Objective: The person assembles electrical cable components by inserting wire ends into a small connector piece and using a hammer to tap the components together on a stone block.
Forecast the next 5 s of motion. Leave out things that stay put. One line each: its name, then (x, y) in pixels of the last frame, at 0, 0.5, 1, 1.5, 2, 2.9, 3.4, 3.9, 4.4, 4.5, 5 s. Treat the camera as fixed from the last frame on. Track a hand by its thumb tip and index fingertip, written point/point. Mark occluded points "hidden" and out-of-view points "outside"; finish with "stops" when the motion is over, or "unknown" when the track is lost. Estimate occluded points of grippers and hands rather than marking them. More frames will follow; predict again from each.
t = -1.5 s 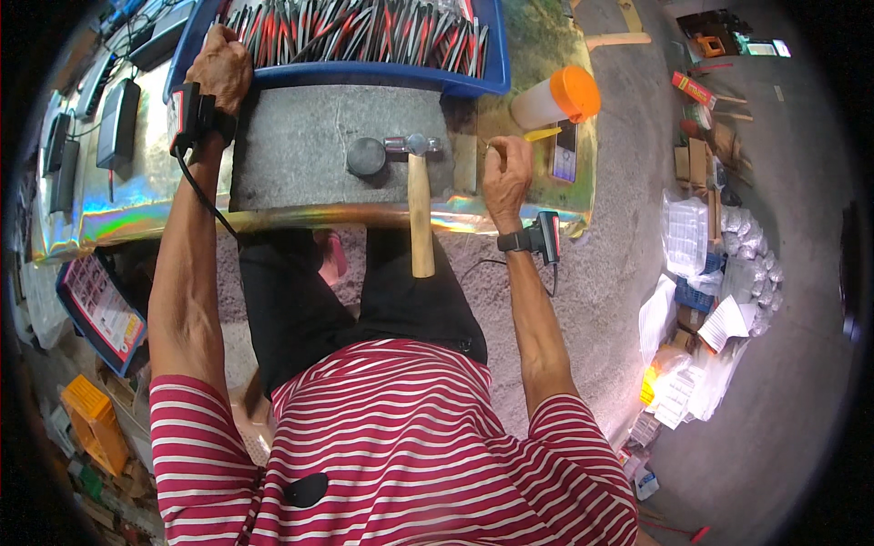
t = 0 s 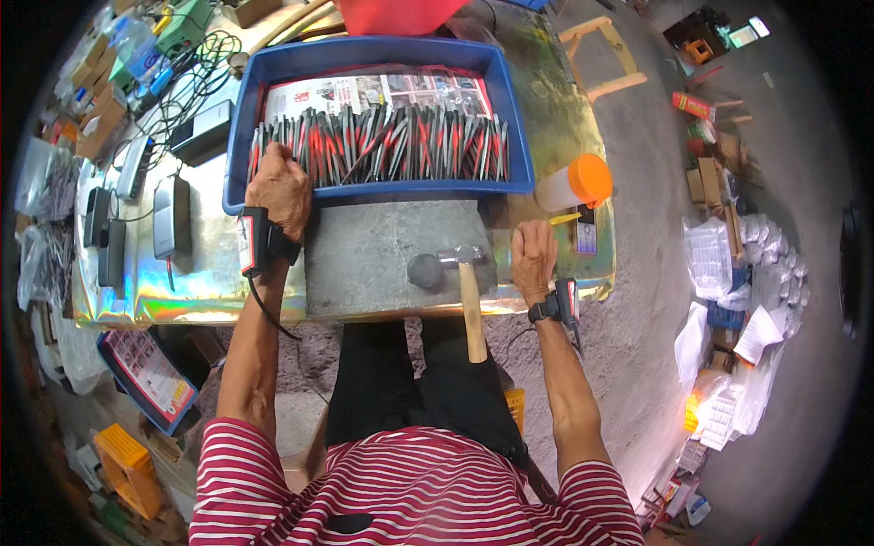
left hand: (285, 159)/(285, 158) (280, 148)/(276, 145) (292, 158)/(289, 146) (309, 174)/(305, 163) (285, 179)/(280, 168) (267, 152)/(265, 144) (259, 137)/(259, 129) (247, 137)/(250, 133) (277, 147)/(277, 144) (277, 149)/(275, 144) (282, 154)/(281, 152)
right hand: (519, 234)/(522, 228) (517, 225)/(518, 221) (513, 219)/(516, 216) (521, 216)/(524, 212) (522, 218)/(526, 213) (520, 223)/(525, 222) (518, 222)/(521, 221) (517, 220)/(520, 219) (521, 225)/(525, 225) (522, 225)/(525, 227) (527, 212)/(530, 210)

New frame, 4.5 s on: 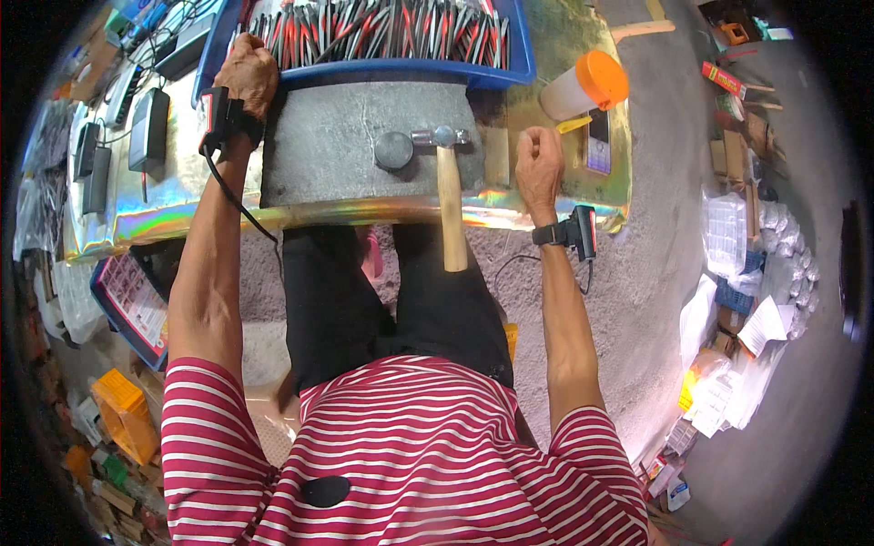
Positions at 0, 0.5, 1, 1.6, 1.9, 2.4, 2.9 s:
small clear plastic bag: hidden hidden outside outside outside (494, 111) (461, 234)
left hand: (256, 48)/(257, 46) (259, 51)/(261, 51) (263, 50)/(264, 47) (263, 52)/(264, 50) (262, 49)/(264, 47) (277, 75)/(271, 47) (475, 286)/(448, 202)
right hand: (525, 135)/(529, 139) (529, 113)/(532, 112) outside outside outside (519, 138)/(505, 163) (480, 259)/(454, 270)

